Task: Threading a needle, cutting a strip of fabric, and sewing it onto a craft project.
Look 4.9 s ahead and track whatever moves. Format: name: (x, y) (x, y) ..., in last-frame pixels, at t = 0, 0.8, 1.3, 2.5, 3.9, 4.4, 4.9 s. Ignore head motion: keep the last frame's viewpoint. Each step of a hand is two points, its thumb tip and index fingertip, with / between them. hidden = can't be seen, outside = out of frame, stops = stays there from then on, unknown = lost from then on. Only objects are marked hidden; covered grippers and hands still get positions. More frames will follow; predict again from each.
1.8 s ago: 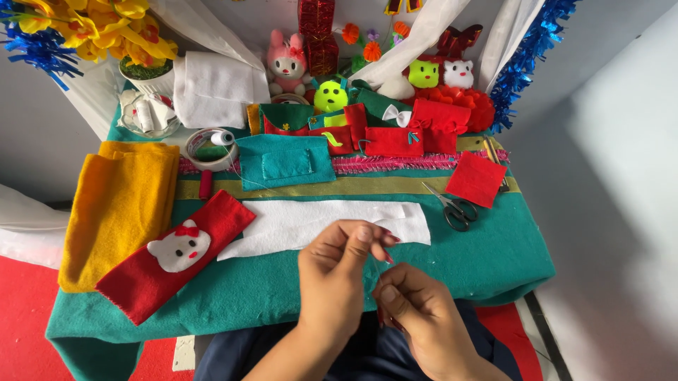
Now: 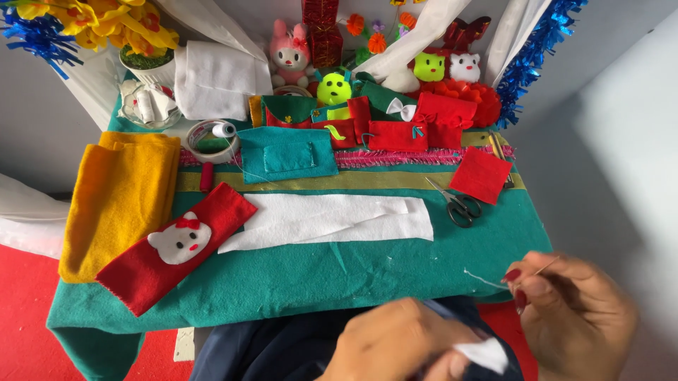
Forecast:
narrow white fabric strip: (483, 353) (390, 292) (381, 294) (392, 283) stops
sewing needle with white thread: (547, 267) (411, 293) (404, 289) (400, 276) (531, 212) (524, 210) (533, 205)
left hand: (464, 358)/(486, 341) (399, 286)/(411, 279) (392, 284)/(398, 278) (387, 280)/(389, 278) (387, 281)/(387, 283) (396, 287)/(392, 288) (392, 285)/(396, 285)
right hand: (530, 284)/(539, 261) (420, 314)/(408, 298) (411, 304)/(398, 292) (406, 280)/(412, 281) (564, 215)/(566, 211) (551, 216)/(550, 211) (556, 213)/(559, 209)

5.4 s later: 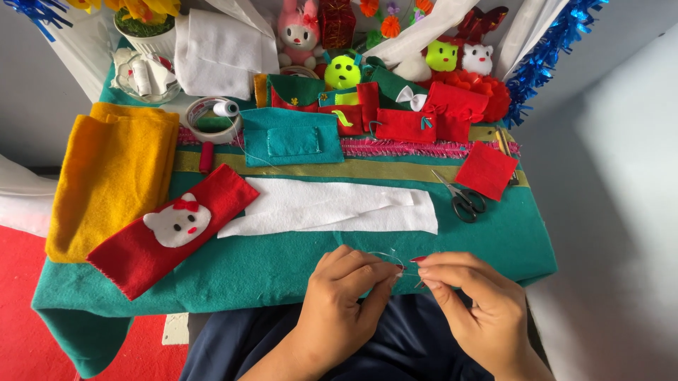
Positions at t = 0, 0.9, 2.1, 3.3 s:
narrow white fabric strip: (400, 280) (400, 283) (403, 283) (399, 299)
sewing needle with white thread: (420, 283) (408, 275) (413, 268) (415, 283)
left hand: (395, 274)/(400, 273) (389, 277)/(402, 280) (397, 283)/(405, 282) (409, 294)/(409, 294)
right hand: (430, 276)/(422, 275) (423, 264)/(412, 264) (429, 263)/(418, 263) (421, 275)/(418, 278)

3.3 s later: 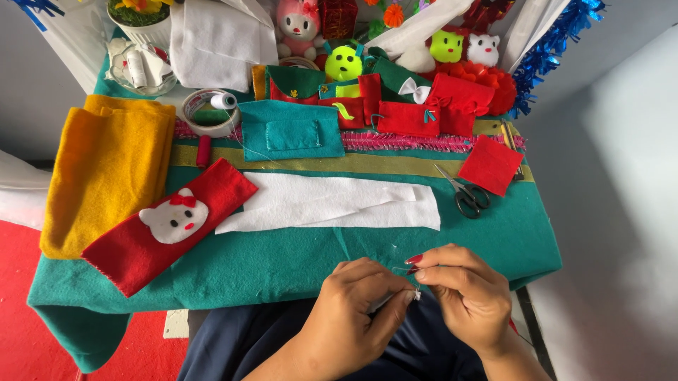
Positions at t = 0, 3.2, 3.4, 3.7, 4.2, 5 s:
narrow white fabric strip: (400, 298) (353, 257) (355, 255) (363, 266) (368, 273) (392, 276)
sewing needle with white thread: (416, 282) hidden (437, 349) (391, 260) (392, 260) (398, 272)
left hand: (410, 293)/(410, 293) (370, 242)/(375, 241) (369, 243)/(376, 236) (374, 250)/(385, 240) (381, 259)/(391, 252) (385, 263)/(397, 261)

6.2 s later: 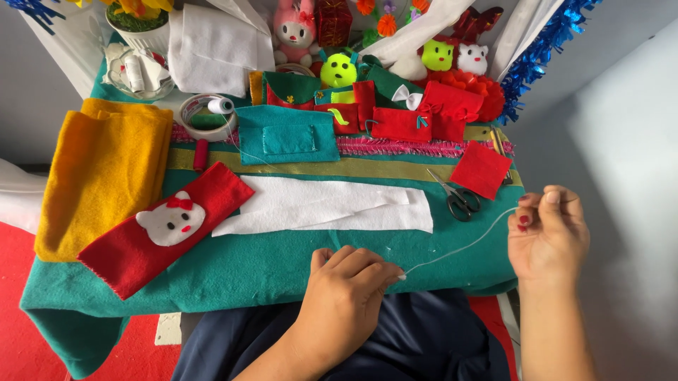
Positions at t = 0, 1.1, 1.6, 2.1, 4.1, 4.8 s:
narrow white fabric strip: (402, 275) (405, 281) (403, 280) (405, 286) (335, 321) (391, 267)
sewing needle with white thread: (528, 205) (407, 269) (404, 270) (403, 274) hidden (394, 267)
left hand: (389, 270)/(398, 276) (384, 273)/(400, 281) (390, 274)/(398, 280) (394, 281)/(402, 284) (370, 245)/(375, 244) (385, 266)/(390, 262)
right hand: (549, 191)/(547, 193) (423, 264)/(411, 268) (422, 262)/(408, 268) (415, 270)/(408, 277) (407, 349)/(408, 349) (395, 277)/(391, 281)

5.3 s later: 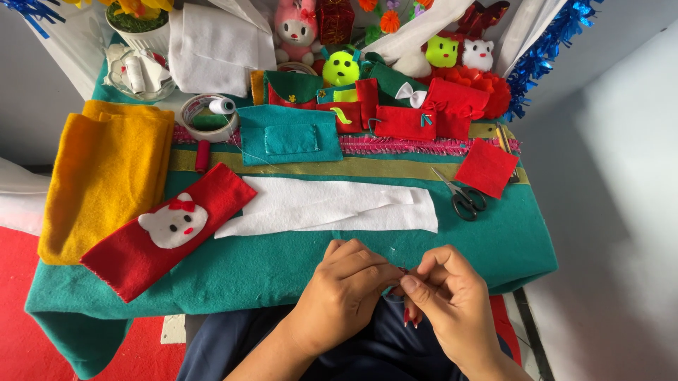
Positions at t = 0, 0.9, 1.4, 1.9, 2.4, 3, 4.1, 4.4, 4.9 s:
narrow white fabric strip: (401, 281) (410, 298) (405, 285) (368, 287) (361, 332) (359, 326) (369, 336) (366, 327) (376, 332)
sewing needle with white thread: (408, 273) (445, 253) (441, 244) (417, 258) (403, 274) hidden hidden (413, 202) (413, 202)
black-handled scissors: (462, 196) (462, 196) (462, 196) (462, 196) (462, 196) (462, 196) (459, 194) (461, 201) (477, 266)
left hand: (390, 269)/(402, 274) (399, 284)/(409, 297) (402, 284)/(401, 291) (397, 276)/(395, 279) (391, 270)/(390, 271) (370, 259)/(371, 264) (394, 288)/(397, 289) (386, 277)/(389, 251) (404, 302)/(415, 284)
right hand: (405, 277)/(418, 279) (466, 231)/(470, 215) (450, 238)/(447, 238) (429, 256)/(418, 257) (416, 285)/(409, 280) outside (475, 193)/(478, 179) (471, 212)/(475, 202) (469, 301)/(476, 271)

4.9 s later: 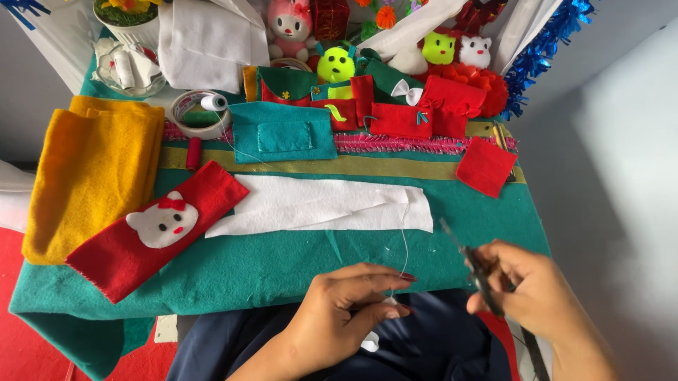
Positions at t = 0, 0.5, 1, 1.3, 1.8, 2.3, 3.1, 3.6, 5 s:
narrow white fabric strip: (370, 339) (376, 341) (380, 344) (381, 345) (372, 340) (358, 323) (381, 236) (373, 258) (542, 363)
black-handled scissors: (474, 269) (456, 325) (449, 322) (450, 321) (463, 275) (451, 233) (456, 236) stops
left hand: (398, 307)/(410, 289) (405, 304)/(415, 279) (406, 307)/(418, 284) (408, 308)/(421, 283) (401, 295)/(410, 266) (385, 275)/(378, 235) (317, 176)/(311, 154) (313, 144)/(296, 134) (304, 190)/(308, 186)
right hand: (465, 304)/(472, 273) (466, 377)/(478, 345) (452, 370)/(467, 344) (461, 359)/(465, 344) (472, 301)/(472, 290) (456, 245)/(450, 234) (406, 271)/(411, 286) (406, 312)/(405, 341) outside/(523, 360)

